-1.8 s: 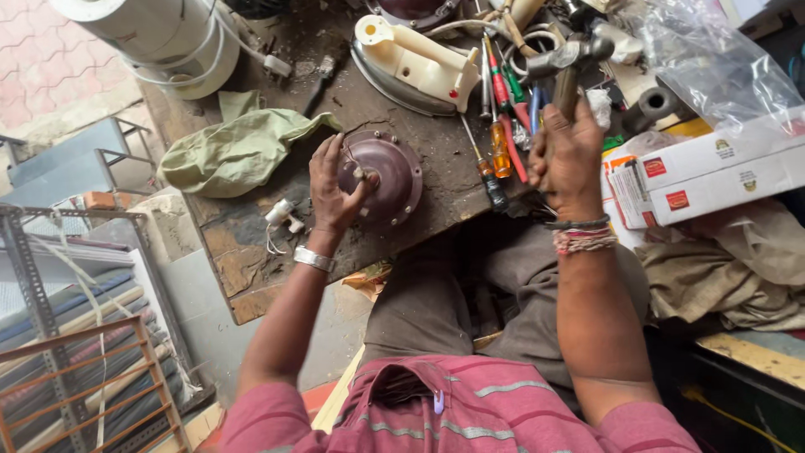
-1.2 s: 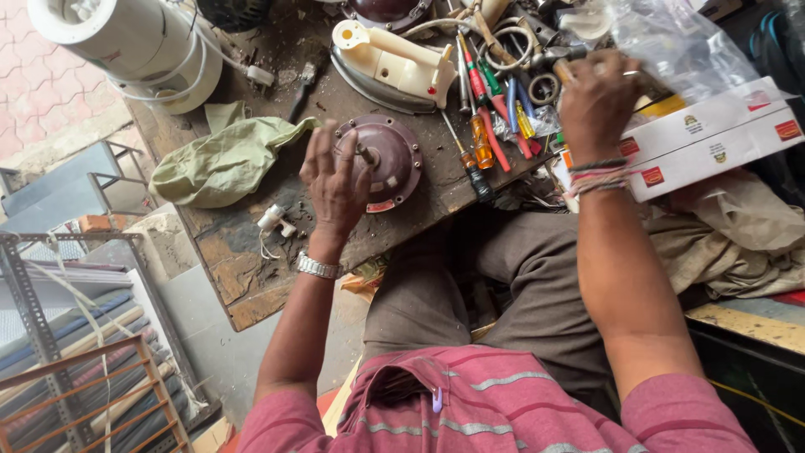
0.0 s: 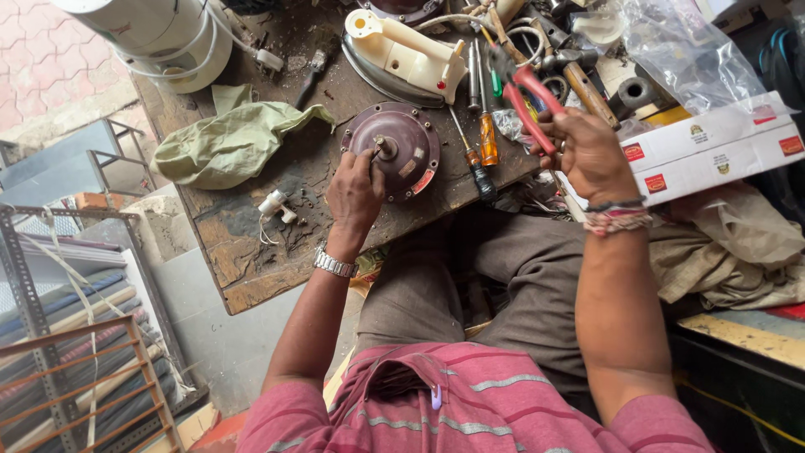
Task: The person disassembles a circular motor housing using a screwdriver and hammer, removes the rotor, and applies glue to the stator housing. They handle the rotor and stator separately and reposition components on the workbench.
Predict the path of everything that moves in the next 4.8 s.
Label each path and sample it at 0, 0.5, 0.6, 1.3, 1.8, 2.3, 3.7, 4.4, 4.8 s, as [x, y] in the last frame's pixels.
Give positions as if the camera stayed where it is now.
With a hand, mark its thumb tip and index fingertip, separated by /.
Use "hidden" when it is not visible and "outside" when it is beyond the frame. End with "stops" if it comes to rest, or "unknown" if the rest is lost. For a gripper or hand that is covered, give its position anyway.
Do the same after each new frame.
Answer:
red-handled pliers: [525, 93] [457, 180] [449, 177] [421, 193] [411, 183] [409, 176] [477, 133] [469, 137] [469, 139]
left hand: [377, 164]/[373, 150] [372, 164]/[368, 163] [373, 164]/[365, 158] [378, 167]/[376, 169] [382, 175]/[380, 177] [376, 172]/[375, 177] [388, 166]/[387, 150] [383, 160]/[379, 157] [372, 163]/[372, 157]
right hand: [559, 113]/[541, 116] [459, 192]/[453, 196] [447, 201]/[449, 202] [425, 223]/[422, 212] [417, 211]/[421, 209] [407, 199]/[421, 208] [476, 164]/[501, 159] [471, 168]/[495, 163] [471, 169]/[494, 163]

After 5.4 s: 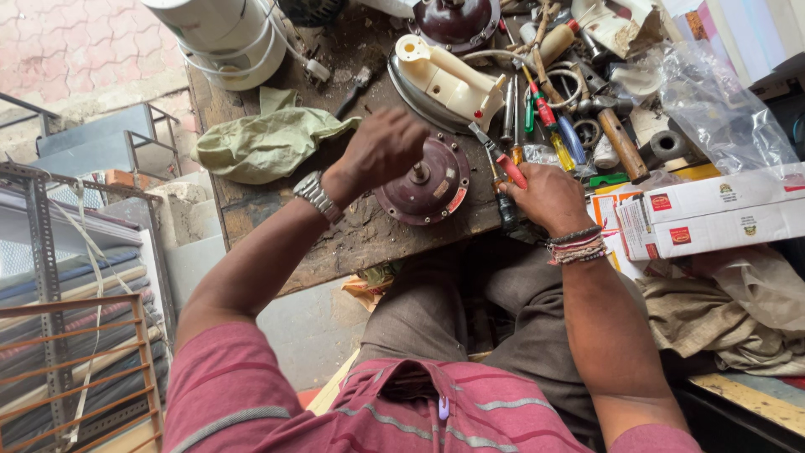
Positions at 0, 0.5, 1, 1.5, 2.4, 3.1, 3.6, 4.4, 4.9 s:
red-handled pliers: [502, 159] [502, 162] [488, 161] [482, 161] [484, 179] stops
maroon domed motor housing with red label: [423, 177] [423, 177] [426, 166] [415, 160] [397, 153] [400, 153] [401, 157] [418, 161] [416, 159]
long red and green screwdriver: [542, 107] [542, 107] [542, 107] [542, 107] [555, 155] [519, 212] [522, 218] [532, 171] [533, 172]
left hand: [424, 132]/[412, 143] [368, 157]/[362, 147] [430, 183]/[388, 140] [416, 145]/[402, 122] [395, 122]/[397, 120] [399, 124]/[403, 121] [407, 131]/[408, 125] [423, 156]/[416, 130] [423, 149]/[385, 110]
right hand: [500, 187]/[522, 184] [497, 191]/[517, 183] [479, 208]/[497, 169] [461, 207]/[483, 176] [561, 193]/[552, 154] [525, 224]/[525, 208] [527, 230]/[524, 213] [521, 176]/[518, 176] [529, 175]/[521, 167]

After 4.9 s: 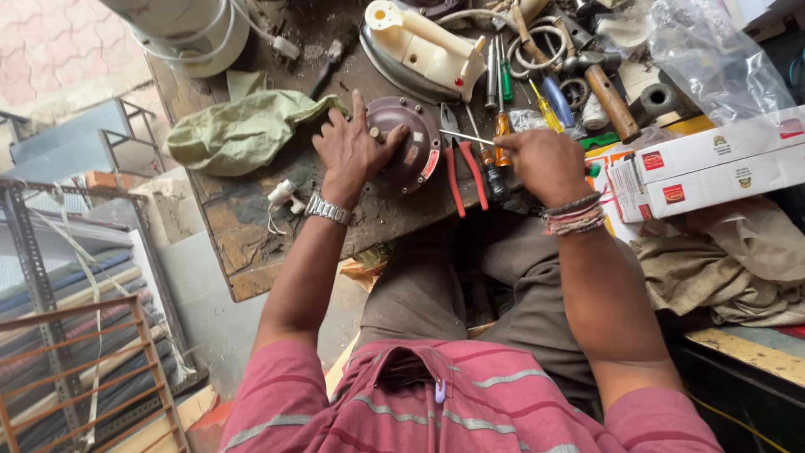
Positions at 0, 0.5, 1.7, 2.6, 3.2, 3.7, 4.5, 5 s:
long red and green screwdriver: [516, 147] [542, 149] [512, 176] [519, 164] [526, 170] [511, 153] [502, 141] [511, 155]
small green screwdriver: [506, 81] [506, 81] [506, 81] [510, 76] [512, 74] [342, 130] [324, 143] [284, 140]
left hand: [403, 133]/[360, 96] [386, 133]/[385, 89] [389, 120]/[379, 100] [510, 87]/[510, 77] [530, 84]/[517, 73] [348, 130]/[357, 128] [337, 159]/[336, 160] [291, 152]/[288, 138]
right hand: [512, 151]/[503, 143] [538, 156]/[529, 144] [491, 172]/[478, 171] [504, 167]/[509, 164] [500, 170]/[504, 168] [501, 158]/[496, 150] [478, 153]/[475, 151] [492, 156]/[490, 149]

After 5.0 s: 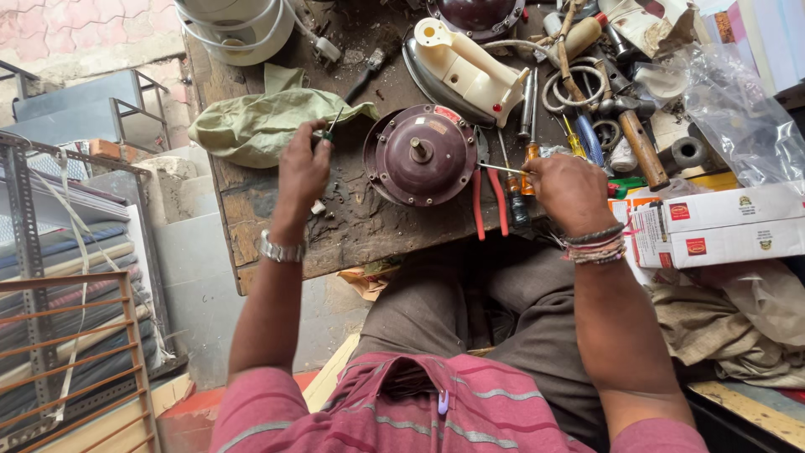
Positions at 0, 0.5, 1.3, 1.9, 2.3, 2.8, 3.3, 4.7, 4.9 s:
maroon domed motor housing with red label: [425, 155] [433, 153] [343, 147] [377, 152] [472, 159] [549, 131] [550, 128] [559, 129] [549, 135]
maroon bowl-shaped motor cover: [375, 154] [375, 154] [375, 154] [375, 154] [375, 154] [413, 157] [409, 136] [365, 133] [364, 126]
copper-wound stator with shaft: hidden hidden [351, 149] [379, 154] [474, 160] [548, 128] [548, 128] [555, 129] [546, 133]
long red and green screwdriver: [547, 177] [587, 161] [566, 139] [580, 155] stops
small green screwdriver: [326, 131] [421, 154] hidden hidden hidden [445, 201] [434, 177] [377, 180] [367, 172]
left hand: [327, 143]/[325, 129] [438, 142]/[424, 138] [325, 134]/[349, 137] [362, 142]/[387, 130] [452, 147]/[478, 142] [438, 206]/[427, 169] [423, 164]/[419, 161] [360, 160]/[362, 164] [353, 162]/[353, 161]
right hand: [526, 176]/[524, 168] [572, 160]/[577, 152] [510, 175]/[515, 141] [470, 172]/[470, 149] [545, 135]/[515, 137] [634, 122]/[612, 115] [635, 118]/[611, 109] [643, 115]/[615, 108] [630, 119]/[604, 116]

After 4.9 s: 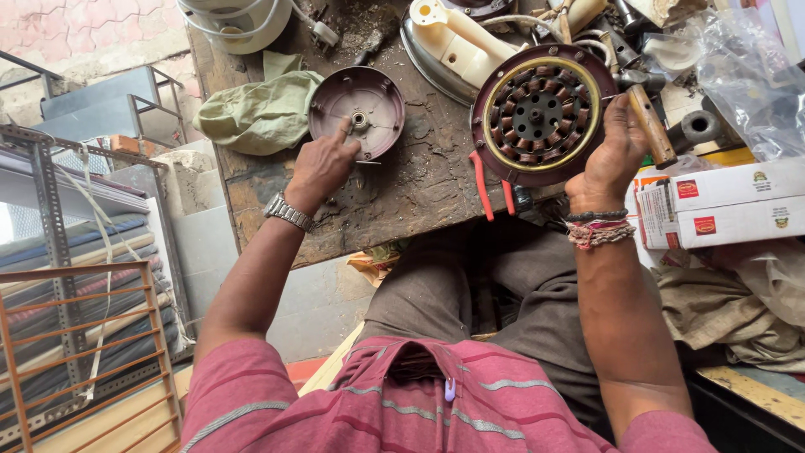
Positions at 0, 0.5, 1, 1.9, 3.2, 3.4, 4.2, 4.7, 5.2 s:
red-handled pliers: [489, 176] [489, 176] [489, 176] [489, 176] [489, 176] [489, 176] [489, 176] [489, 138] [496, 146]
maroon domed motor housing with red label: [545, 116] [491, 142] [448, 167] [446, 166] [451, 166] [452, 165] [443, 159] [404, 160] [421, 137]
copper-wound stator with shaft: [541, 113] [483, 142] [435, 170] [434, 170] [441, 169] [440, 168] [429, 157] [430, 154] [451, 137]
small green screwdriver: [360, 161] [302, 127] [276, 158] hidden [301, 170] stops
left hand: [347, 152]/[347, 151] [315, 138]/[319, 120] [284, 160]/[272, 160] [339, 141]/[328, 129] [425, 175]/[423, 168] [373, 187]/[370, 179] [462, 164]/[430, 126] [403, 128]/[397, 112] [416, 106]/[421, 93]
right hand: [629, 95]/[602, 92] [551, 113]/[533, 118] [467, 145]/[462, 137] [462, 150]/[467, 138] [464, 154]/[474, 137] [465, 154]/[475, 138] [465, 167]/[455, 151] [460, 204]/[462, 162] [490, 159]/[492, 153]

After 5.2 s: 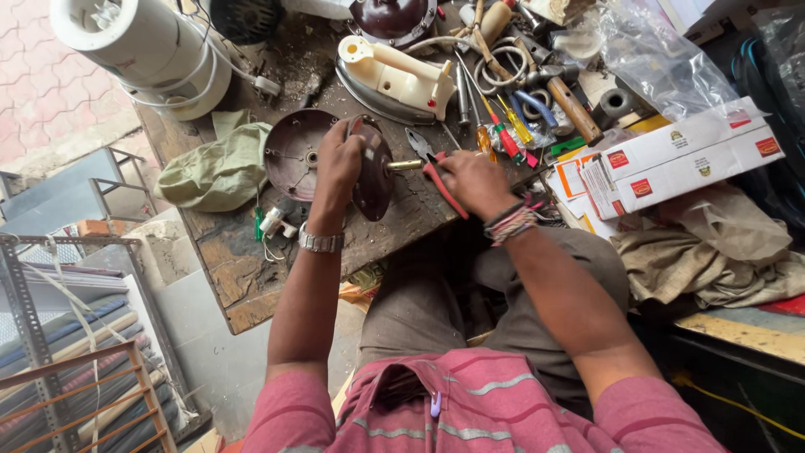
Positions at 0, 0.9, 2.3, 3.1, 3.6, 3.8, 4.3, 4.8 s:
wooden-handled hammer: [567, 101] [584, 86] [503, 125] [472, 133] [501, 155] [497, 163] stops
maroon domed motor housing with red label: [371, 170] [370, 173] [368, 178] [369, 181] [374, 182] [387, 176] [407, 157] [410, 152]
copper-wound stator with shaft: [400, 165] [396, 165] [388, 158] [382, 170] [388, 168] [386, 169] [379, 173] [387, 165]
left hand: [360, 143]/[363, 129] [369, 146]/[338, 134] [356, 148]/[328, 128] [356, 159]/[329, 133] [367, 156]/[331, 137] [386, 152]/[334, 128] [399, 175]/[355, 143] [421, 171]/[360, 142]
right hand: [443, 177]/[445, 171] [575, 109]/[598, 71] [495, 146]/[478, 146] [457, 154]/[455, 159] [485, 174]/[497, 147] [408, 214]/[424, 162] [430, 186]/[438, 154] [443, 164]/[439, 149]

